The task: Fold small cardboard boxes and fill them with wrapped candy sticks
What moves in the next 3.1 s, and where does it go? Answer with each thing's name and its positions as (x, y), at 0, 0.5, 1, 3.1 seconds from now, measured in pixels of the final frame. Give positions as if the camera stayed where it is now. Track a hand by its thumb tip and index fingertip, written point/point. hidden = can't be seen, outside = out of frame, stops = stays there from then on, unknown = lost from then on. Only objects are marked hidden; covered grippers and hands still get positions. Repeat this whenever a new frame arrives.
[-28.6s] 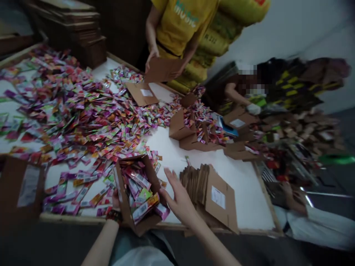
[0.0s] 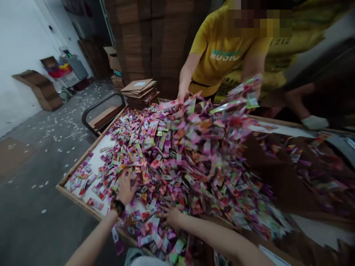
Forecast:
small brown folding cardboard box with white label: hidden (214, 248) (214, 248) outside
left hand: (134, 182)/(130, 171) (140, 211)/(131, 211) (127, 196)/(131, 196) (169, 227)/(169, 226)
right hand: (165, 236)/(163, 232) (170, 144)/(166, 146) (153, 202)/(156, 197) outside

